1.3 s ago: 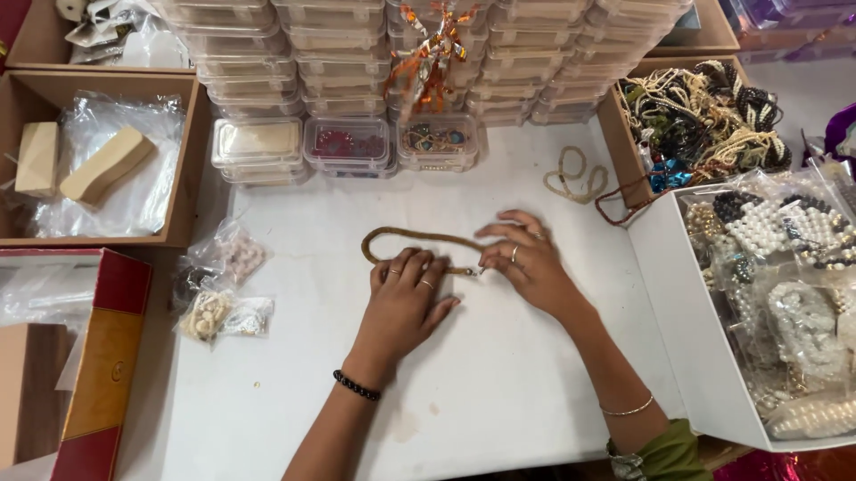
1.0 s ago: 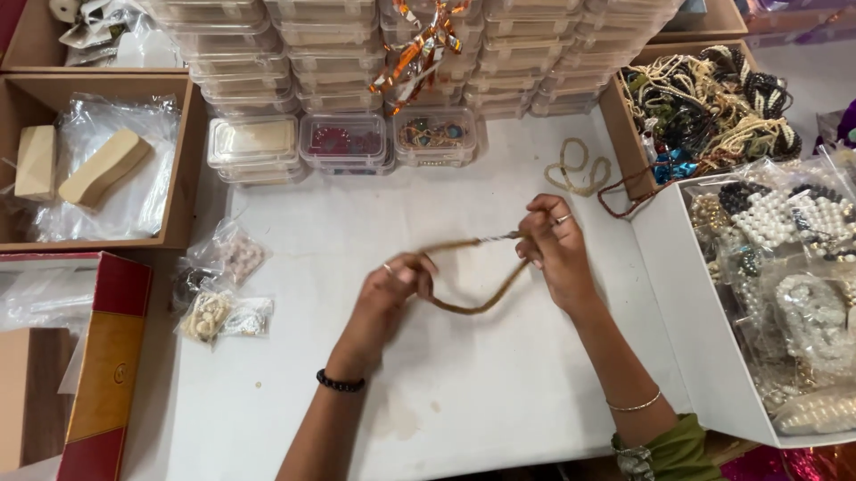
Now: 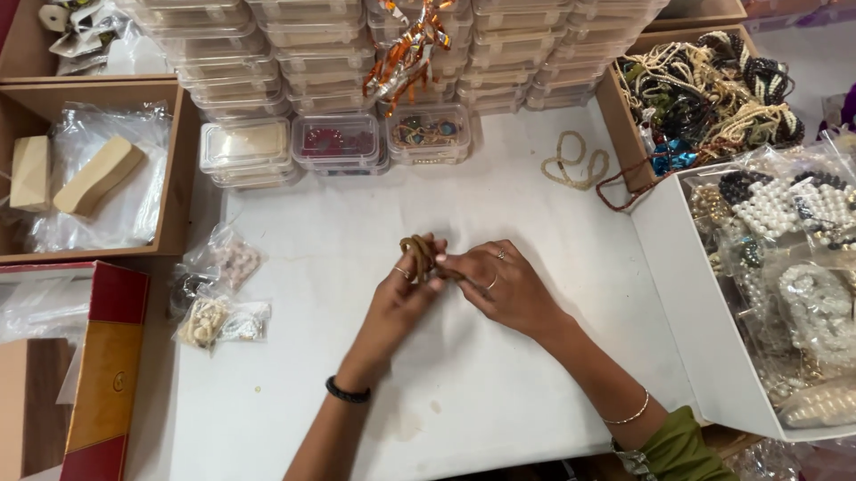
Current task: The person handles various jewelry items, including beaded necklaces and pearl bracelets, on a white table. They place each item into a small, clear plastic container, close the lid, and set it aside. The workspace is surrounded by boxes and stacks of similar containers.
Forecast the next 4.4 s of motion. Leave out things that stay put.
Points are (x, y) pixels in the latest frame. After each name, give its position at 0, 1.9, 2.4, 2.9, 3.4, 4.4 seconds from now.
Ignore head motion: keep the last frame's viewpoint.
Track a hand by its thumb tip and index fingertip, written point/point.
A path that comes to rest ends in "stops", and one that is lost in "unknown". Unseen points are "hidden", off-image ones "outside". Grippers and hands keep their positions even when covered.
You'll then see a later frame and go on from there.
golden-brown rope necklace: (420, 258) hidden hidden hidden (452, 271) (459, 277)
clear plastic box with red sticker: hidden hidden hidden outside (364, 324) (393, 281)
left hand: (431, 281)/(430, 237) outside outside outside (390, 323)/(405, 302) (396, 315)/(370, 250)

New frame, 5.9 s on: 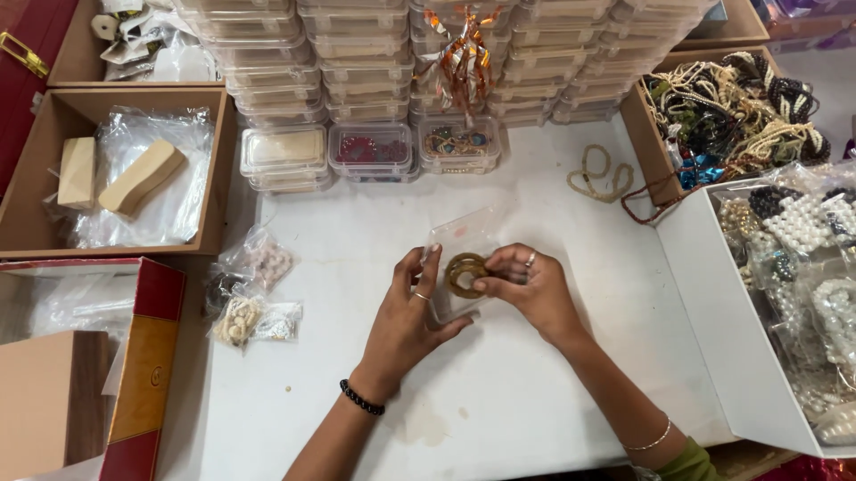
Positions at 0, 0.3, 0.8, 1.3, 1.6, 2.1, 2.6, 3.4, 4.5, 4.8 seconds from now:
golden-brown rope necklace: (465, 274) (451, 292) (422, 271) (362, 240) (362, 240) (362, 240) (362, 240) (362, 240) (362, 240) (353, 235)
cream bead necklace: (599, 175) (599, 175) (599, 175) (601, 179) (493, 275) (454, 276) (455, 262) (443, 255) (470, 274) (472, 270)
clear plastic box with red sticker: (461, 265) (464, 275) (443, 261) (382, 233) (382, 233) (382, 233) (382, 233) (382, 233) (382, 233) (372, 232)
left hand: (466, 325)/(438, 246) (470, 330)/(442, 251) (440, 300)/(416, 249) (380, 274)/(354, 249) (479, 298)/(471, 265) (407, 267)/(443, 235) (390, 287)/(442, 262) (455, 296)/(440, 256) (452, 285)/(440, 264) (408, 270)/(394, 250)
right hand: (482, 284)/(487, 267) (458, 293)/(461, 273) (487, 252)/(481, 242) (563, 210)/(563, 205) (511, 264)/(501, 256) (504, 270)/(497, 256) (488, 271)/(488, 265) (467, 290)/(471, 277) (473, 285)/(463, 250) (476, 279)/(467, 248)

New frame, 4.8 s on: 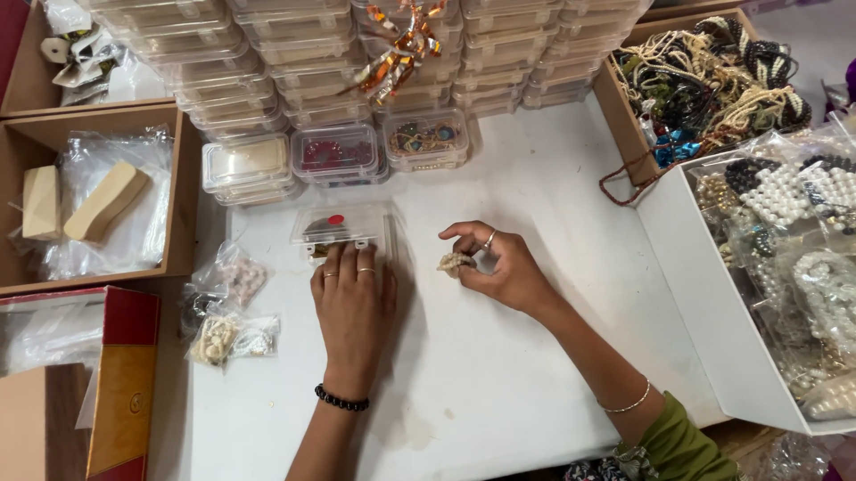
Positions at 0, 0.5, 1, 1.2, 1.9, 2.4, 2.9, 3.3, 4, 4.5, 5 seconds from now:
golden-brown rope necklace: (325, 237) (313, 252) (301, 268) (297, 273) (295, 268) (311, 270) stops
cream bead necklace: (453, 263) (457, 271) (439, 282) (433, 285) (494, 252) hidden hidden hidden (434, 278) (447, 295) (496, 236)
clear plastic box with red sticker: (344, 232) (361, 257) (313, 256) (310, 257) (311, 253) (322, 255) stops
left hand: (386, 268)/(370, 249) (397, 276)/(398, 258) (357, 262)/(351, 243) (355, 261)/(348, 241) (355, 255)/(347, 237) (407, 266)/(404, 241) (416, 276)/(446, 252) (397, 271)/(455, 256) (381, 262)/(435, 235) (400, 271)/(449, 268) (434, 282)/(436, 274)
right hand: (456, 272)/(445, 241) (463, 263)/(452, 231) (438, 279)/(429, 239) (456, 295)/(414, 289) (484, 240)/(469, 222) (452, 275)/(429, 263) (415, 287)/(401, 240) (420, 286)/(400, 249) (383, 361)/(360, 311) (462, 248)/(441, 220) (537, 196)/(525, 202)

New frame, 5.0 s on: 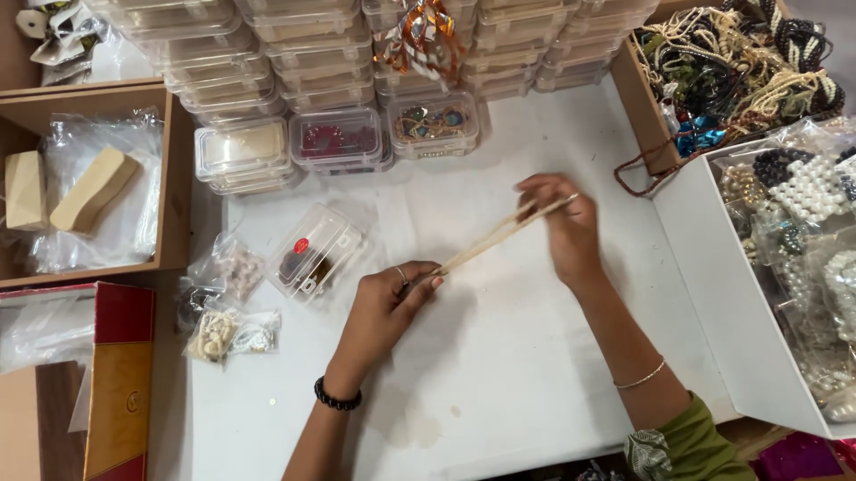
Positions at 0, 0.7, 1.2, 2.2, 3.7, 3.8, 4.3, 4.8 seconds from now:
cream bead necklace: (502, 235) (457, 285) (440, 296) (417, 292) hidden (430, 294) (428, 258) (418, 260)
left hand: (435, 281)/(438, 273) (391, 253)/(449, 230) (444, 280)/(467, 291) (397, 261)/(426, 236) (397, 252)/(445, 221) (399, 255)/(440, 219) (416, 281)/(442, 236) (367, 265)/(400, 220)
right hand: (542, 191)/(530, 197) (394, 345)/(381, 280) (448, 258)/(419, 238) (432, 296)/(415, 275) (416, 328)/(392, 279) (387, 397)/(350, 350) (441, 266)/(438, 239) (469, 242)/(466, 243)

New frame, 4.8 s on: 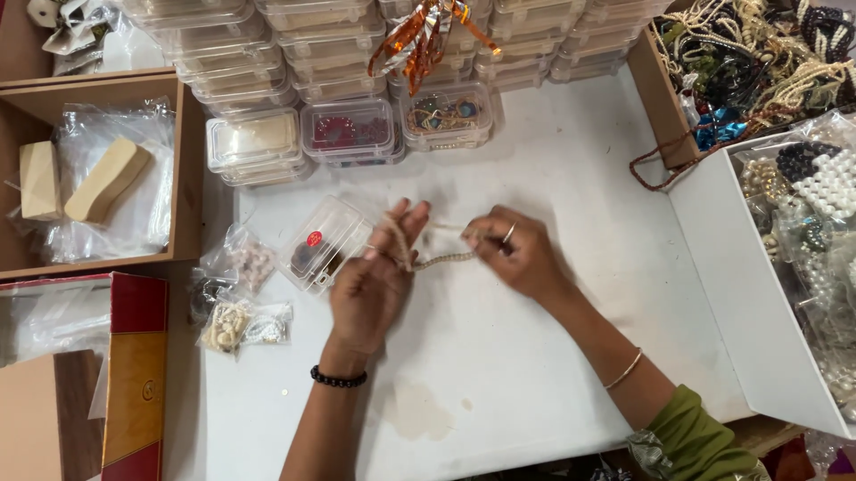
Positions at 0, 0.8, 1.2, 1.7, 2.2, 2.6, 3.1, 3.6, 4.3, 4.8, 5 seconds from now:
golden-brown rope necklace: (317, 262) (317, 262) (317, 262) (317, 262) (317, 262) (317, 262) (318, 257) (399, 285) (405, 299) (404, 296) (400, 289)
cream bead necklace: (425, 247) (440, 256) (437, 255) (427, 242) (436, 266) (459, 247) (461, 250) (459, 236) (433, 265) (435, 266) (441, 275)
clear plastic box with red sticker: (329, 246) (329, 246) (329, 246) (329, 246) (329, 246) (329, 246) (330, 242) (408, 266) (413, 280) (415, 278) (421, 278)
left hand: (374, 253)/(408, 206) (382, 240)/(449, 239) (386, 238)/(452, 236) (438, 275)/(433, 241) (439, 282)/(439, 259) (418, 260)/(403, 219) (357, 260)/(293, 191) (373, 245)/(368, 219) (398, 253)/(386, 229) (402, 252)/(378, 213) (417, 293)/(396, 215)
right hand: (479, 230)/(475, 230) (463, 253)/(458, 246) (462, 257)/(458, 240) (449, 265)/(449, 259) (449, 278)/(424, 244) (459, 256)/(454, 224) (464, 255)/(456, 237) (464, 243)/(464, 226) (452, 277)/(422, 273) (482, 263)/(439, 269) (498, 244)/(471, 231)

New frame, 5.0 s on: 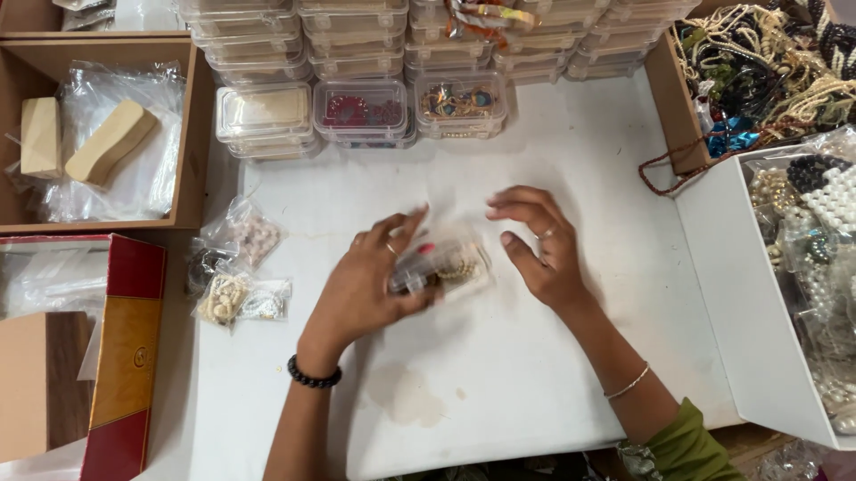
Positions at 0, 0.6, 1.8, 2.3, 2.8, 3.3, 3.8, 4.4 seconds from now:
golden-brown rope necklace: (417, 278) (418, 255) (511, 165) (535, 144) (340, 136) (233, 95) stops
cream bead necklace: (457, 267) (457, 250) (547, 173) (571, 143) (431, 119) (277, 91) stops
clear plastic box with red sticker: (439, 269) (439, 251) (531, 169) (553, 144) (358, 133) (246, 98) stops
clear box of gold and blue jewelry: (460, 102) (460, 102) (460, 102) (460, 102) (460, 102) (460, 102) (459, 95) (344, 78)
left hand: (431, 284)/(416, 204) (419, 304)/(431, 230) (409, 245)/(391, 194) (389, 228)/(369, 189) (390, 224)/(369, 187) (387, 232)/(369, 198) (391, 220)/(366, 181) (391, 220)/(365, 179)
right hand: (515, 241)/(491, 225) (473, 282)/(454, 238) (540, 213)/(539, 170) (569, 170)/(581, 144) (399, 167)/(407, 136) (299, 143)/(303, 100) (470, 129)/(480, 92) (409, 131)/(399, 79)

